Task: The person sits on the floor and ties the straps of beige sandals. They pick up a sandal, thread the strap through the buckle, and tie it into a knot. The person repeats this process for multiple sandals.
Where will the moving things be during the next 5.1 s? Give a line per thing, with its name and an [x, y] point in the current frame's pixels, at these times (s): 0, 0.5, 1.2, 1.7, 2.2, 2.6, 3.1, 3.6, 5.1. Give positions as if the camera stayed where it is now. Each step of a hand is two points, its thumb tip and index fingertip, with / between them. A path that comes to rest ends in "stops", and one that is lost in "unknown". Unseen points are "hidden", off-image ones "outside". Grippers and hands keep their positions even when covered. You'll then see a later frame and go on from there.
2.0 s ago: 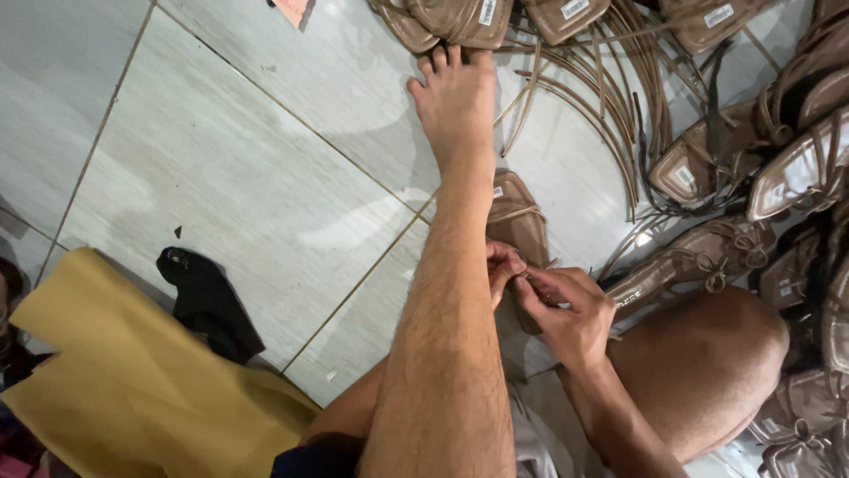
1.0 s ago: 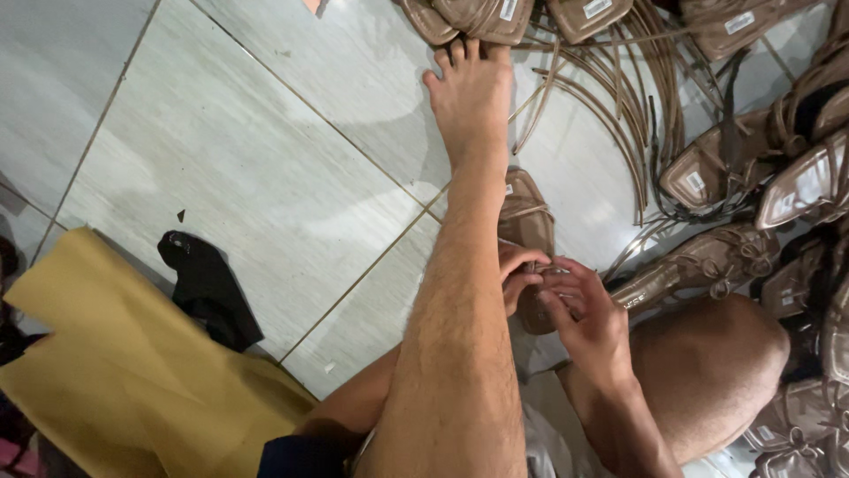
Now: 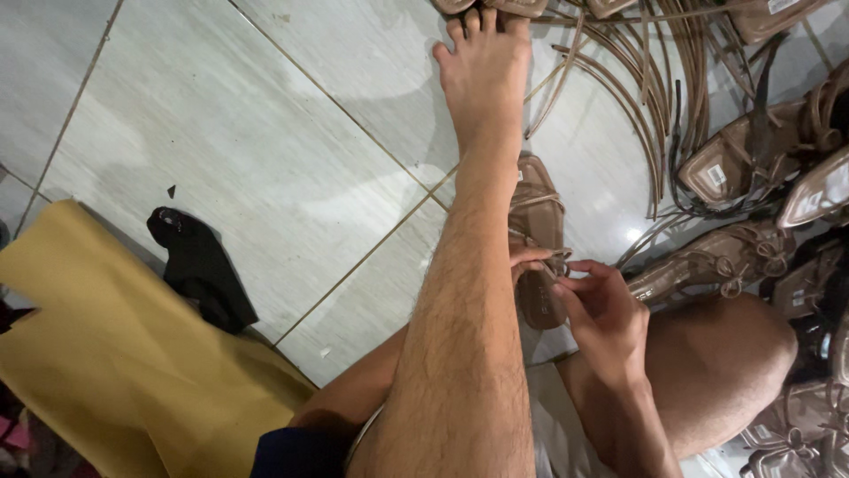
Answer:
left hand: [493, 92]/[500, 28] [487, 56]/[495, 24] [491, 86]/[500, 27] [500, 102]/[505, 26] [506, 70]/[504, 36] [490, 51]/[499, 19] [488, 59]/[498, 18] [488, 58]/[499, 17] [495, 57]/[505, 23]
right hand: [563, 288]/[577, 266] [582, 318]/[580, 302] [585, 338]/[580, 324] [597, 358]/[603, 331] [662, 294]/[653, 288] [590, 279]/[587, 268] [580, 277]/[571, 264] [567, 275]/[564, 261] [589, 267]/[570, 256]

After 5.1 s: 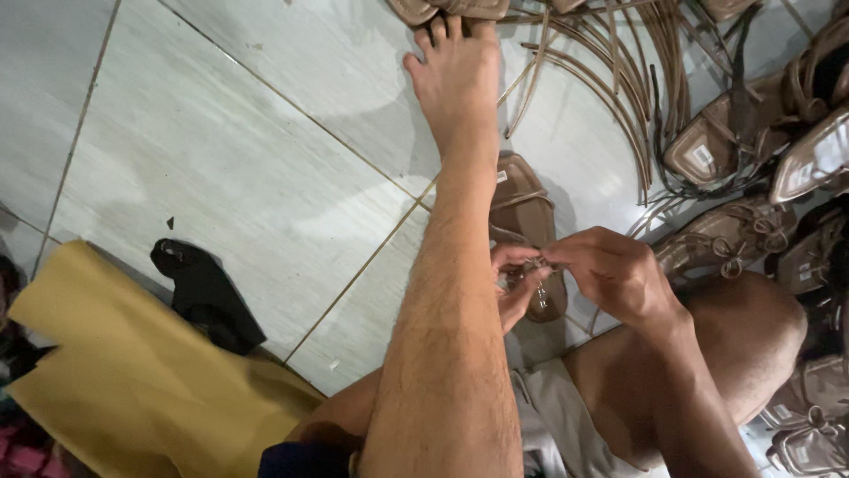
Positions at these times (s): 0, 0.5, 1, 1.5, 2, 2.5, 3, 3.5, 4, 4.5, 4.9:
beige strappy sandal with bow: [527, 236] [560, 303] [572, 244] [556, 210] [550, 212] [544, 207] [545, 217] [557, 237] [554, 234] [553, 231] [561, 245]
left hand: [465, 56]/[470, 21] [483, 54]/[486, 19] [484, 42]/[487, 9] [477, 42]/[482, 11] [471, 51]/[481, 16] [472, 49]/[479, 16] [471, 50]/[479, 17] [472, 48]/[478, 18] [467, 52]/[476, 20] [471, 51]/[479, 18] [466, 58]/[478, 21]
right hand: [581, 260]/[558, 252] [614, 275]/[616, 257] [590, 290]/[599, 279] [581, 280]/[580, 286] [607, 252]/[613, 229] [570, 271]/[578, 256] [575, 281]/[574, 267] [577, 274]/[579, 263] [580, 273]/[581, 266] [580, 270]/[587, 264] [584, 268]/[610, 264]

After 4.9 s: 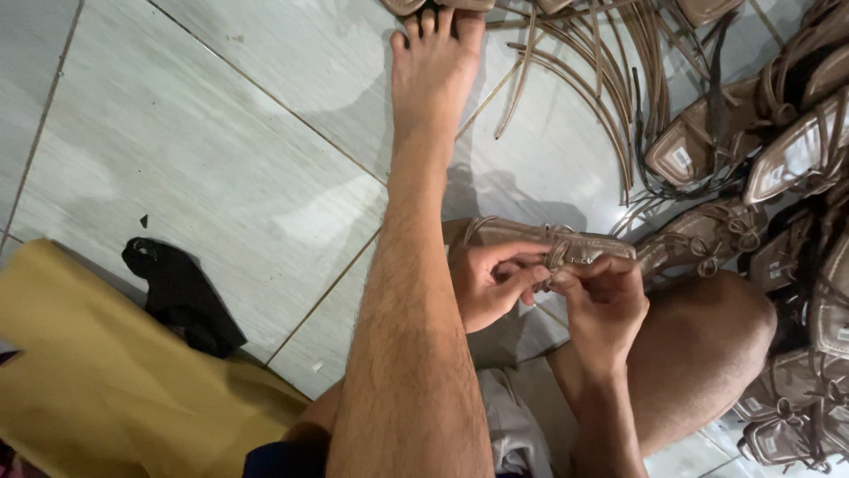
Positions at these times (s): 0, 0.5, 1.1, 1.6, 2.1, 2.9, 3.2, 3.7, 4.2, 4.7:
beige strappy sandal with bow: [541, 247] [520, 266] [511, 273] [505, 264] [490, 257] stops
right hand: [564, 269]/[589, 266] [553, 269]/[529, 246] [548, 261]/[541, 250] [553, 267]/[551, 256] [548, 277]/[548, 243] [536, 277]/[542, 253] [517, 273]/[519, 256] [511, 272]/[520, 261] [513, 276]/[516, 253] [510, 282]/[519, 268]

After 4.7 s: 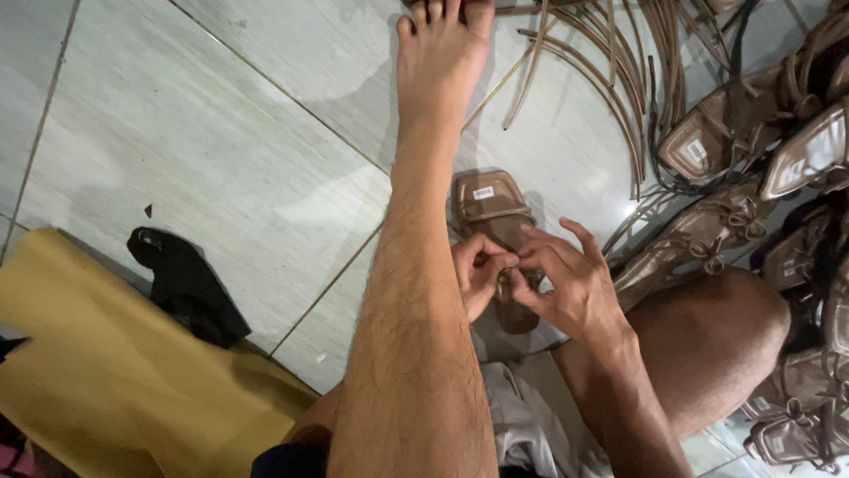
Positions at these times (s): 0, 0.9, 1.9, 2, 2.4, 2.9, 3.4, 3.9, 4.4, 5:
beige strappy sandal with bow: [501, 251] [497, 250] [494, 256] [493, 255] [491, 254] [492, 253] [489, 265] [488, 263] stops
right hand: [516, 279]/[526, 264] [541, 273]/[533, 269] [535, 273]/[530, 280] [535, 274]/[530, 281] [548, 265]/[537, 248] [529, 271]/[519, 255] [522, 272]/[515, 270] [527, 264]/[521, 256] [539, 274]/[543, 261] [547, 275]/[546, 260]

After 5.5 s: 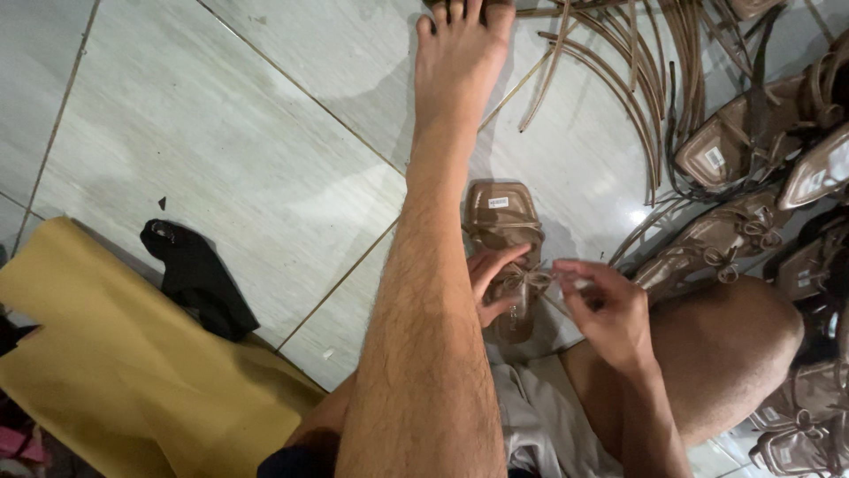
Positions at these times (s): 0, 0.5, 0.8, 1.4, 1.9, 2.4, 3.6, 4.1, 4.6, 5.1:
beige strappy sandal with bow: [507, 260] [506, 258] [506, 259] [505, 264] [503, 266] [502, 266] [505, 269] [502, 273] [508, 274] [533, 285]
right hand: [559, 286]/[556, 264] [546, 284]/[542, 272] [552, 284]/[546, 269] [550, 291]/[553, 274] [546, 287]/[549, 275] [556, 285]/[546, 278] [540, 298]/[534, 284] [548, 302]/[535, 290] [554, 290]/[553, 276] [546, 291]/[548, 279]

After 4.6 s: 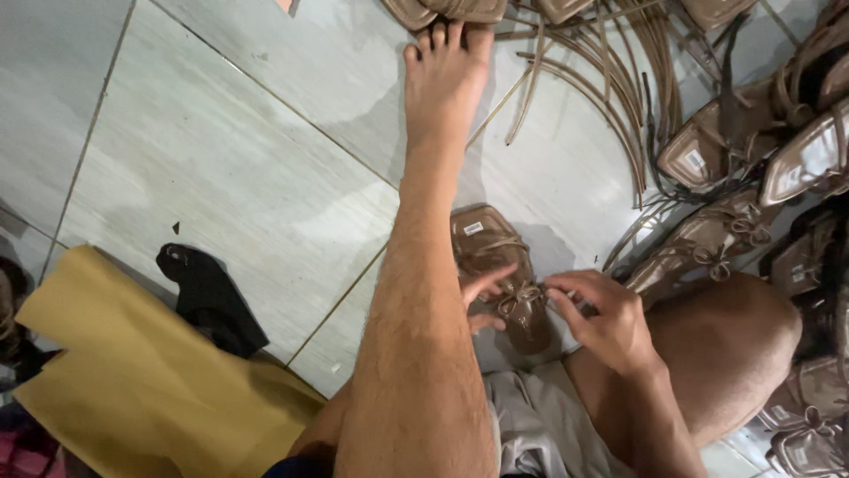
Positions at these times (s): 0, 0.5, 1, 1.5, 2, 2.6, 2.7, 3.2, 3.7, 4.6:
beige strappy sandal with bow: [503, 279] [521, 286] [552, 282] [601, 322] [719, 273] stops
left hand: [464, 61]/[472, 28] [471, 52]/[474, 19] [469, 49]/[481, 14] [461, 41]/[459, 15] [378, 65]/[371, 47] [465, 48]/[456, 23] [544, 51]/[537, 28] [628, 39]/[611, 17] [625, 35]/[623, 25] [625, 139]/[614, 133]
right hand: [553, 293]/[551, 279] [545, 295]/[546, 283] [561, 290]/[561, 275] [805, 339]/[808, 335] [790, 345]/[825, 341] [791, 334]/[833, 333] [810, 330]/outside outside outside [778, 105]/[791, 95]

